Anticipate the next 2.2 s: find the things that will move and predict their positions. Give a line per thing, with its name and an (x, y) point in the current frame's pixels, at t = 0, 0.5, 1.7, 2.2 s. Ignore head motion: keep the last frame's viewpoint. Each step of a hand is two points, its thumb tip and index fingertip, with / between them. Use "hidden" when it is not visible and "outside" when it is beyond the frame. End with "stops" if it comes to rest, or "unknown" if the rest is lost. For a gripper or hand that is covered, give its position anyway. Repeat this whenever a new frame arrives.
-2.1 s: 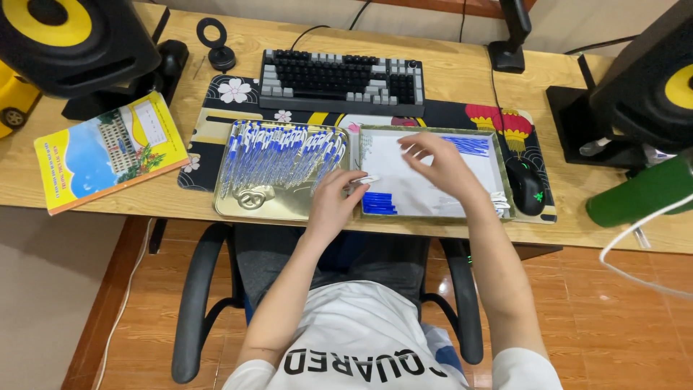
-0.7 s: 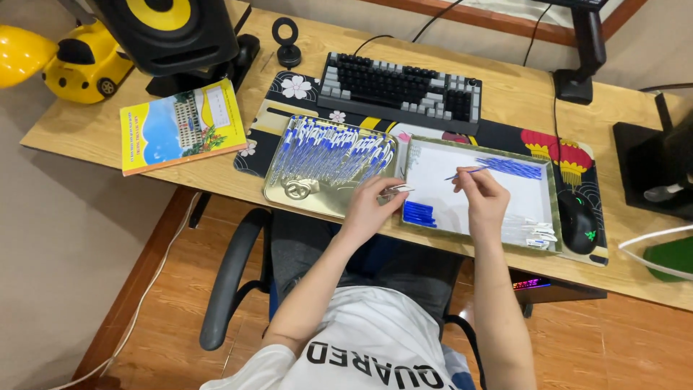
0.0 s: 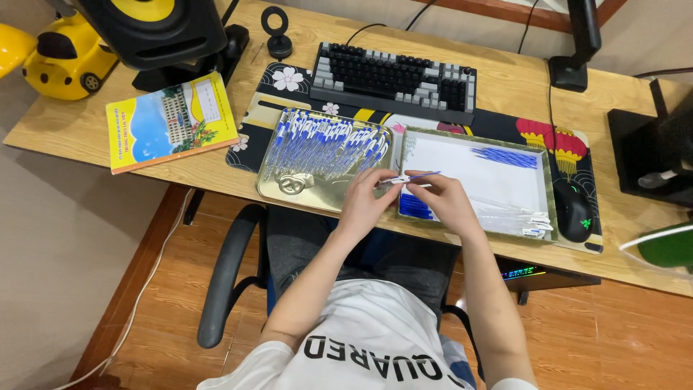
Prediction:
thin blue ink refill: (418, 177) (400, 187) hidden hidden
right hand: (406, 187)/(407, 181) (405, 194)/(407, 184) (439, 182)/(448, 178) (439, 178)/(447, 175)

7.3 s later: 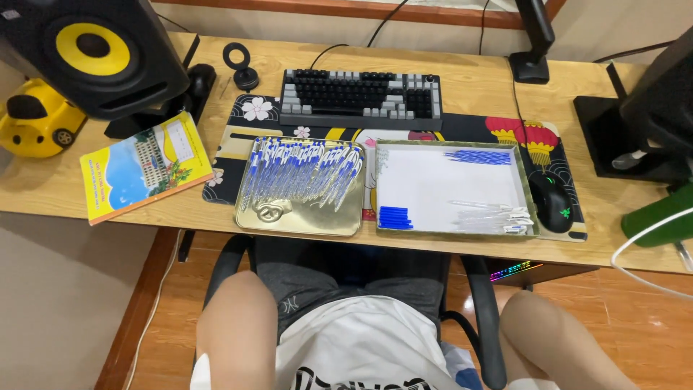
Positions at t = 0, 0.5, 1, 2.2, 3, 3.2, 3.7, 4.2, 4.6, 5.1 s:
clear pen barrel with white clip: hidden hidden hidden (349, 194) (379, 207) (380, 210) (372, 218) (372, 219) (378, 218) (378, 215)
thin blue ink refill: hidden hidden hidden hidden hidden hidden hidden hidden (467, 168) (405, 209)

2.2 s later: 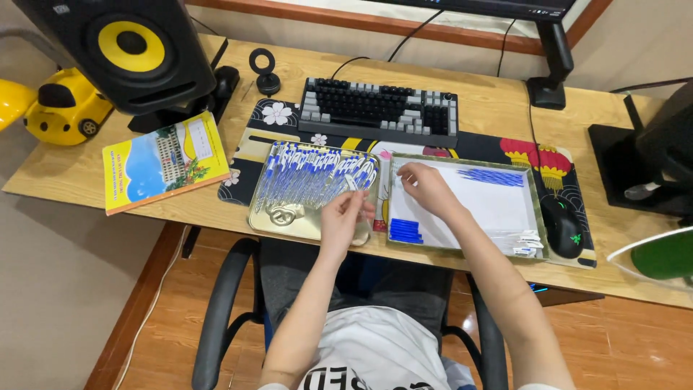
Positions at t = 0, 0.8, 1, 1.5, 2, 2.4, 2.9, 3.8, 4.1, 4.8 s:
clear pen barrel with white clip: (354, 195) (383, 210) (384, 213) (375, 221) (375, 222) (381, 221) (382, 217) (370, 217) stops
thin blue ink refill: hidden hidden hidden hidden hidden (473, 177) (409, 213) (384, 211) hidden hidden
left hand: (360, 190)/(368, 193) (391, 212)/(391, 208) (393, 218)/(393, 210) (392, 224)/(392, 214) (391, 223)/(391, 213) (397, 221)/(398, 208) (394, 218)/(396, 206) (380, 219)/(384, 208) stops
right hand: (405, 182)/(400, 174) (401, 214)/(392, 199) (403, 216)/(393, 201) (444, 179)/(443, 174) (479, 176)/(478, 172) (472, 176)/(473, 167) (424, 215)/(419, 214) (413, 195)/(410, 193) (399, 220)/(397, 217) (405, 207)/(407, 198)

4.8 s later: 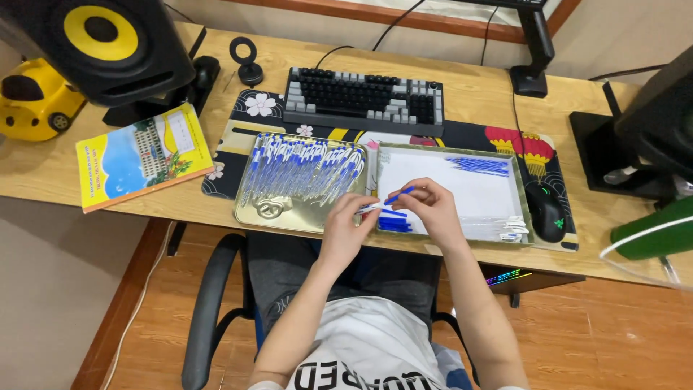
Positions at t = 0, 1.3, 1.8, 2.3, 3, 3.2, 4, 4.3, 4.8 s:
clear pen barrel with white clip: (367, 209) (380, 214) (379, 210) (395, 220) (390, 217) (381, 218) hidden hidden hidden
blue pen plunger: (398, 196) hidden (393, 207) (406, 216) (404, 214) (399, 215) hidden hidden hidden
left hand: (378, 212)/(379, 200) (390, 220)/(398, 213) (386, 215)/(386, 205) (400, 227)/(403, 209) (397, 227)/(390, 211) (392, 225)/(384, 216) (332, 158)/(311, 154) (339, 171)/(327, 166) (383, 202)/(395, 216)
right hand: (400, 197)/(401, 189) (409, 199)/(412, 163) (463, 199)/(458, 164) (429, 219)/(429, 169) (450, 214)/(443, 170) (466, 210)/(460, 175) (484, 215)/(479, 212) (478, 221)/(473, 217) (379, 243)/(373, 236)

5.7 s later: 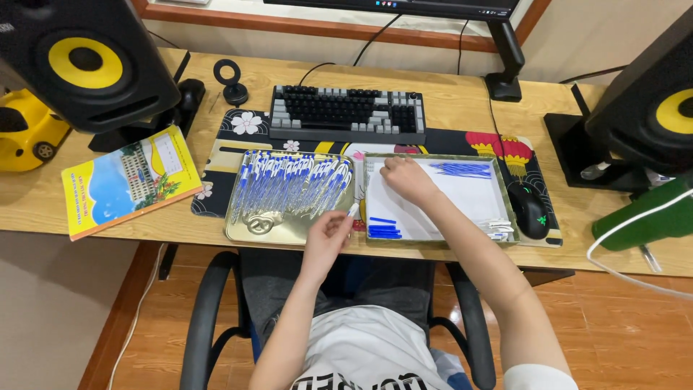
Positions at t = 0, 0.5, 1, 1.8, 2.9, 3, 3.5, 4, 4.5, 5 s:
clear pen barrel with white clip: (350, 217) (358, 228) (362, 226) (360, 226) (365, 226) (367, 226) (361, 226) stops
thin blue ink refill: hidden hidden hidden hidden (409, 193) (407, 193) (382, 218) hidden hidden hidden
blue pen plunger: hidden hidden hidden hidden hidden hidden hidden hidden (380, 209) (395, 200)
left hand: (351, 219)/(350, 217) (372, 231)/(362, 222) (370, 228)/(363, 220) (368, 224)/(368, 220) (373, 231)/(375, 218) stops
right hand: (391, 178)/(385, 176) (375, 211)/(375, 203) (385, 203)/(381, 195) (450, 166)/(447, 151) (400, 199)/(398, 192) (396, 201)/(395, 194) (382, 219)/(380, 215) (385, 226)/(382, 218) (387, 215)/(380, 206) (400, 198)/(398, 189)

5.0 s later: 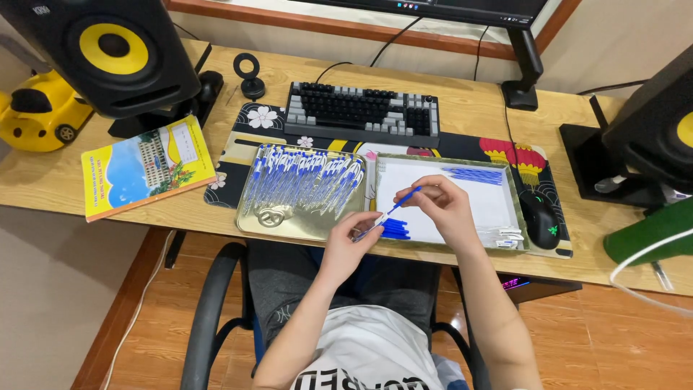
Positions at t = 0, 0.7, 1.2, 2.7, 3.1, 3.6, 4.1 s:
blue pen plunger: (407, 197) (397, 207) (398, 213) (392, 221) (395, 221) hidden hidden
left hand: (382, 229)/(382, 214) (382, 231)/(380, 216) (383, 232)/(386, 218) (380, 232)/(383, 221) (383, 232)/(385, 221) (336, 177)/(319, 165) (345, 182)/(343, 178)
right hand: (411, 195)/(410, 187) (398, 209)/(399, 198) (398, 201)/(394, 182) (410, 209)/(404, 176) (406, 217)/(402, 181) (479, 208)/(476, 206) (471, 229)/(470, 224)

